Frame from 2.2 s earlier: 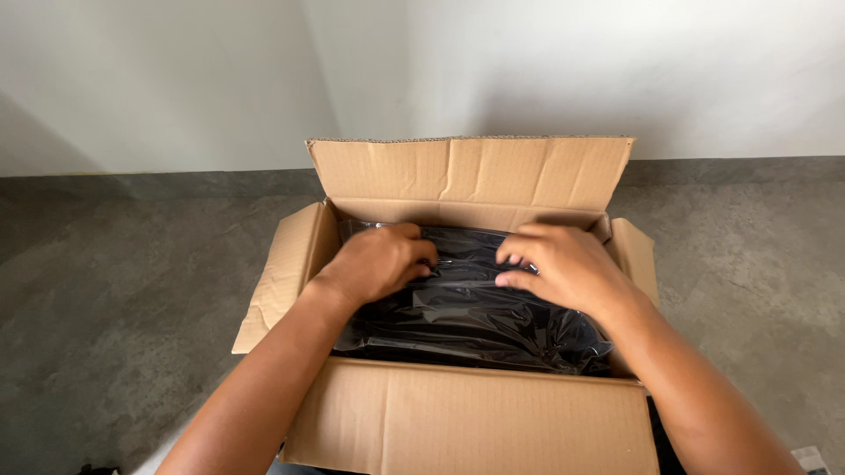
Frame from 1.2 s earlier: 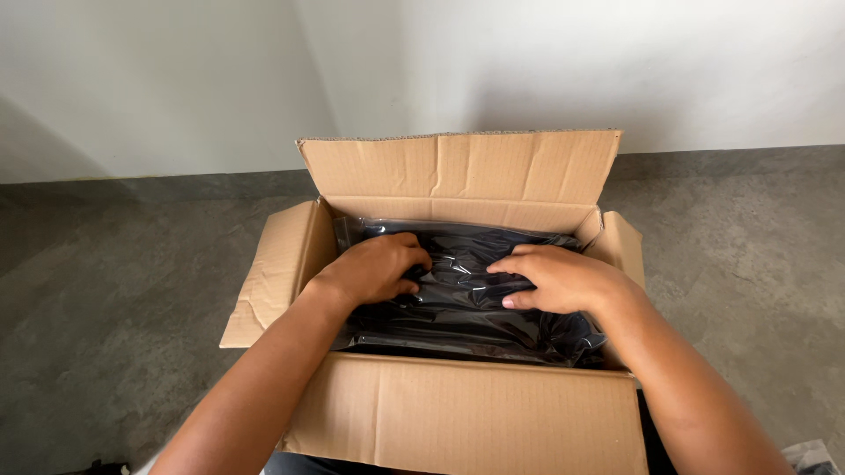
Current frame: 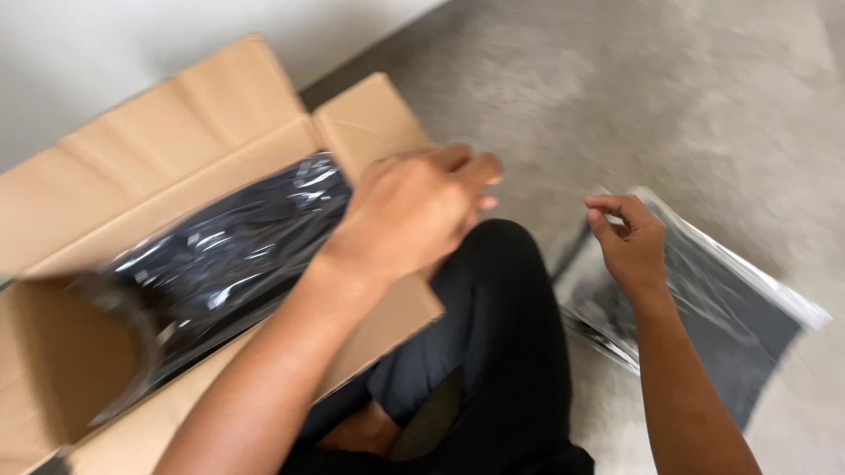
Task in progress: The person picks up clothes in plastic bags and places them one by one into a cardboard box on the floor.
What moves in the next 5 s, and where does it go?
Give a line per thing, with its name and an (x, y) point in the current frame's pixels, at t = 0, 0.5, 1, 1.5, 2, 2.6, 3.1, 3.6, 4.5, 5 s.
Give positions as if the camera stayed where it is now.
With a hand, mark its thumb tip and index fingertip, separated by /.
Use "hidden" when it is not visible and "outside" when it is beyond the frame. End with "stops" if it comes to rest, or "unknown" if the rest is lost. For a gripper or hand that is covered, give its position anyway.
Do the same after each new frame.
black garment in clear zip bag: (706, 310) (706, 310) (693, 299) (710, 298) (709, 301) (689, 314) (690, 316) (708, 320) (632, 192) (259, 187)
left hand: (481, 207)/(486, 185) (638, 274)/(610, 242) (590, 266)/(586, 265) (600, 257)/(596, 248) (595, 258)/(597, 258) (588, 270)/(603, 275) (621, 258)/(621, 267) (618, 249)/(632, 231) (468, 127)/(500, 67) (59, 267)/(43, 190)
right hand: (591, 213)/(589, 204) (753, 367)/(771, 373) (741, 380)/(763, 384) (752, 352)/(758, 356) (759, 365)/(773, 354) (749, 359)/(749, 360) (743, 361)/(749, 358) (768, 374)/(768, 363) (764, 229)/(744, 194) (470, 121)/(446, 80)

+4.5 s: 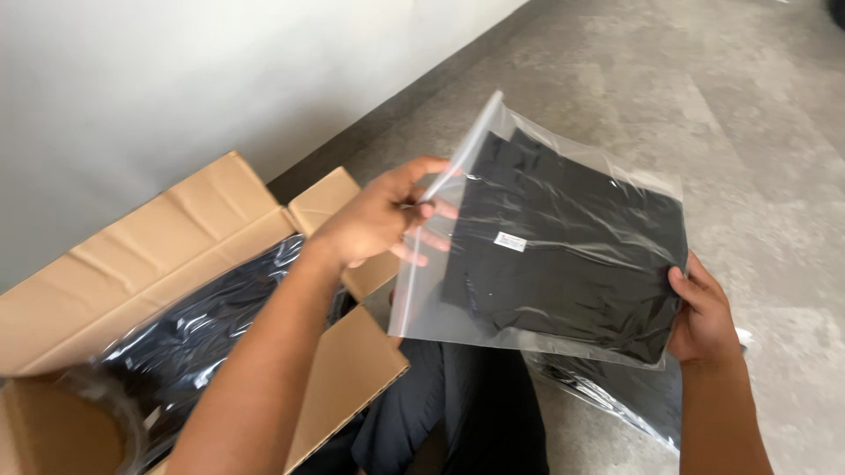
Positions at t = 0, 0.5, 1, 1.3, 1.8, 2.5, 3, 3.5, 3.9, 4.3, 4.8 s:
black garment in clear zip bag: (554, 251) (329, 249) (235, 321) (251, 328) (247, 334) (264, 333) (259, 335) (249, 332) (245, 289) stops
left hand: (428, 211)/(449, 166) (110, 341)/(100, 281) (38, 455)/(47, 400) (74, 450)/(89, 395) (138, 410)/(119, 378) (172, 445)/(168, 365) (169, 392)/(160, 393) (159, 406)/(173, 389) (196, 360)/(201, 329) (505, 315)/(516, 270) (564, 314)/(533, 280)
right hand: (672, 270)/(656, 243) (430, 204)/(411, 174) (280, 263)/(257, 252) (293, 281)/(276, 272) (272, 317)/(237, 289) (324, 336)/(272, 294) (287, 329)/(274, 330) (267, 315)/(258, 316) (370, 262)/(359, 257) (563, 254)/(558, 248) (704, 393)/(733, 386)

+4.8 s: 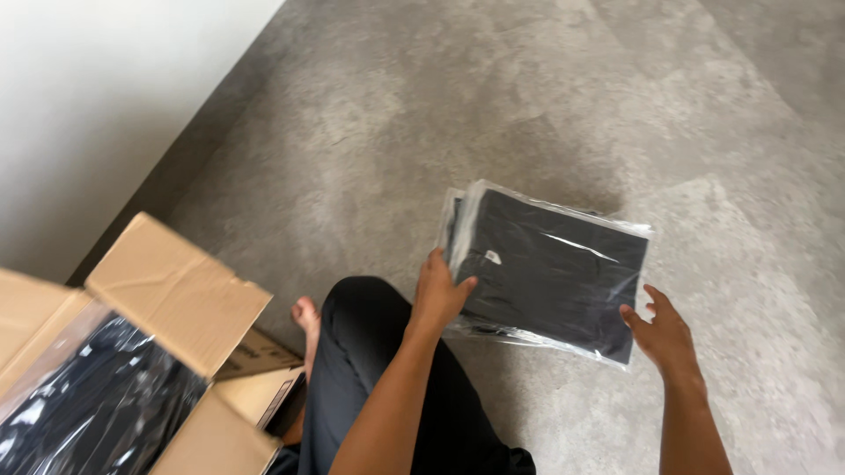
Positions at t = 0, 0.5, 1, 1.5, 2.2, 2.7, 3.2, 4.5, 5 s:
black garment in clear zip bag: (554, 274) (557, 274) (557, 273) (553, 277) (546, 284) (548, 286) (548, 294) outside outside
left hand: (473, 278)/(436, 249) (459, 282)/(456, 278) (459, 293)/(452, 266) (463, 279)/(468, 285) (465, 267)/(467, 262) (455, 262)/(466, 251) (454, 264)/(450, 244) outside outside
right hand: (623, 306)/(647, 287) (625, 308)/(649, 303) (650, 307)/(653, 300) (628, 289)/(629, 291) (626, 297)/(625, 294) (625, 310)/(624, 292) (639, 306)/(643, 279) (147, 333)/(96, 256) (70, 384)/outside

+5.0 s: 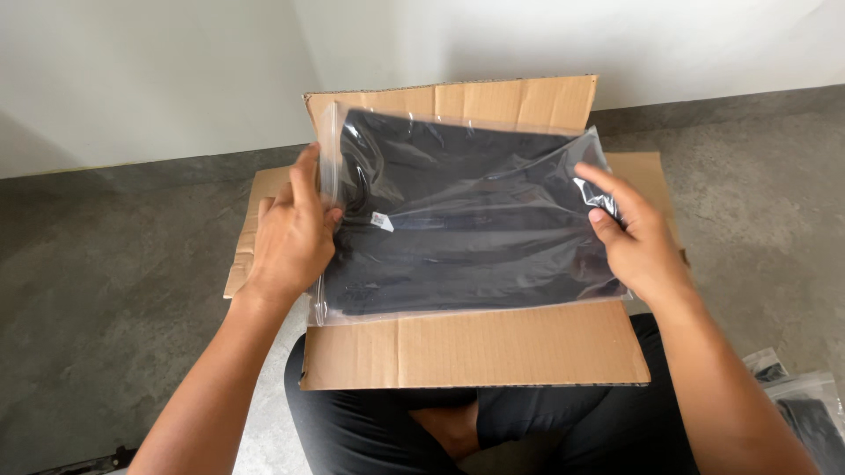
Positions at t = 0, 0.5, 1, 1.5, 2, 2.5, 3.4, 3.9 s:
black garment in clear zip bag: (465, 218) (456, 231) (461, 232) (457, 247) (452, 259) (449, 247) (452, 238) (450, 214)
left hand: (339, 213)/(316, 152) (346, 245)/(344, 227) (398, 284)/(398, 219) (385, 302)/(398, 213) (387, 304)/(398, 219) (409, 264)/(403, 212) (399, 230)/(410, 229) (420, 225)/(429, 222)
right hand: (593, 213)/(580, 164) (548, 229)/(543, 213) (543, 264)/(524, 228) (541, 299)/(494, 214) (535, 304)/(487, 219) (513, 297)/(490, 219) (518, 229)/(509, 227) (627, 218)/(616, 211)

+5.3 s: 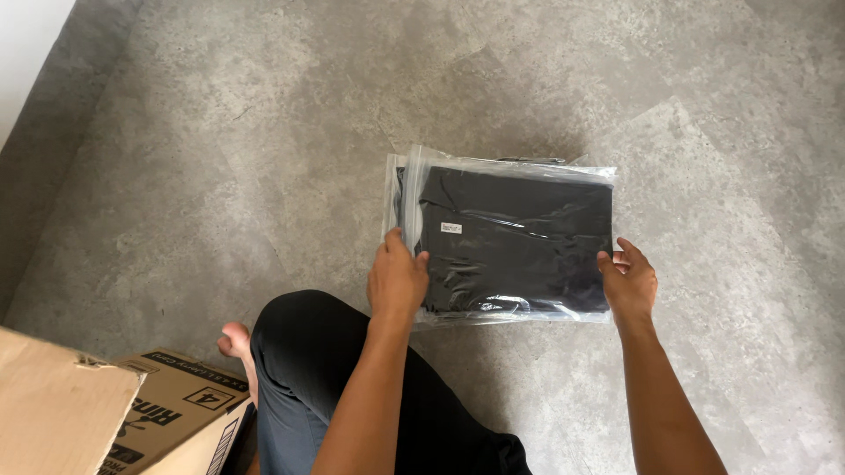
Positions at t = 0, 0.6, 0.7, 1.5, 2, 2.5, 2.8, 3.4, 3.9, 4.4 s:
black garment in clear zip bag: (515, 240) (514, 243) (512, 241) (524, 247) (533, 232) (311, 263) (79, 390) outside outside outside
left hand: (422, 254)/(396, 234) (424, 234)/(423, 236) (418, 236)/(417, 234) (417, 238)/(416, 225) (419, 198)/(423, 172) (95, 330)/(120, 256) outside outside outside outside
right hand: (599, 256)/(619, 242) (597, 255)/(598, 237) (599, 251)/(600, 230) (614, 259)/(613, 239) (621, 259)/(622, 239) (483, 213)/(483, 183) (323, 233)/(306, 192) outside outside outside

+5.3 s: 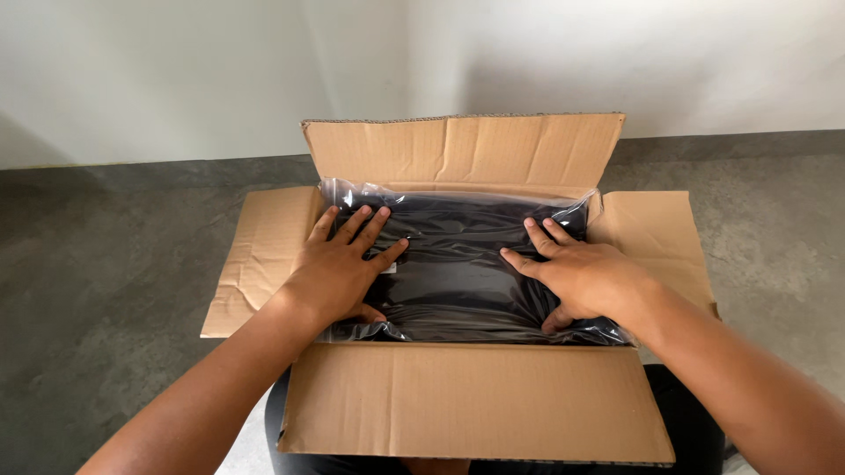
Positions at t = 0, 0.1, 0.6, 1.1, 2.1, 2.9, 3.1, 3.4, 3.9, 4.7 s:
black garment in clear zip bag: (459, 268) (459, 269) (456, 268) (456, 269) (465, 277) (536, 284) stops
left hand: (382, 323)/(403, 243) (382, 322)/(402, 244) (386, 321)/(401, 247) (382, 324)/(401, 248) (404, 269)/(413, 266) (468, 262)/(471, 265) (620, 309)/(615, 308) outside/(820, 474) outside/(764, 472) outside/(732, 462)
right hand: (550, 337)/(507, 255) (550, 335)/(504, 256) (544, 332)/(502, 259) (539, 333)/(499, 258) (501, 314)/(487, 302) (764, 347)/(765, 332) (800, 421)/(806, 411) outside outside outside

